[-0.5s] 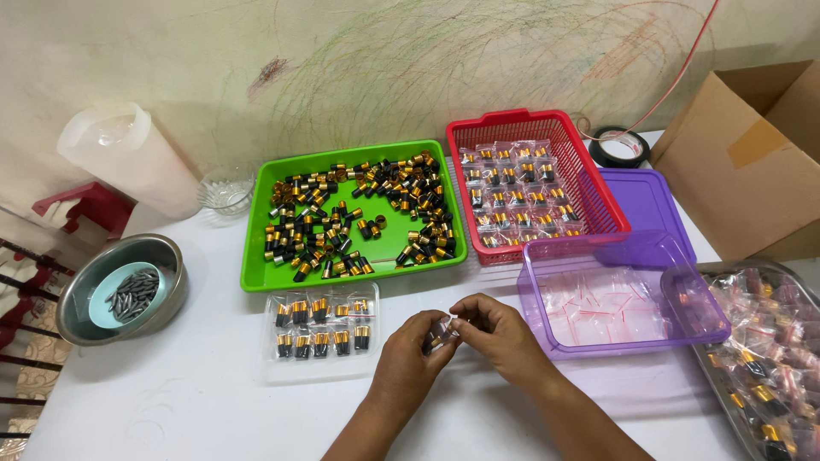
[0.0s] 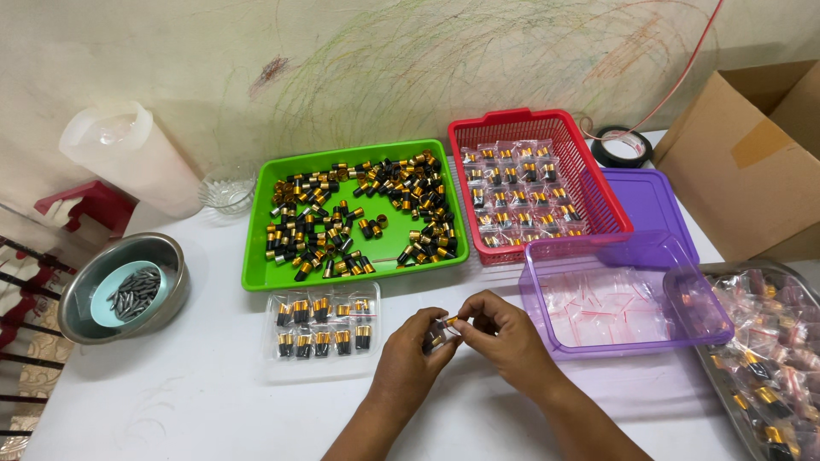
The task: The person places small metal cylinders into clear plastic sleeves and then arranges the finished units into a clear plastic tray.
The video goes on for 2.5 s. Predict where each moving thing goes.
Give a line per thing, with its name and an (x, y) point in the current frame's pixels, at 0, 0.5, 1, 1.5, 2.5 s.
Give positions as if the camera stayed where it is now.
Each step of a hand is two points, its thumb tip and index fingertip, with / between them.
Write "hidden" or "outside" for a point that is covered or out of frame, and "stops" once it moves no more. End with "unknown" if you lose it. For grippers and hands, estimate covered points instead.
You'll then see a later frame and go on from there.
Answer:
right hand: (456, 324)/(462, 322) (459, 314)/(451, 322) (453, 332)/(455, 326) (452, 320)/(457, 321) (445, 334)/(442, 317)

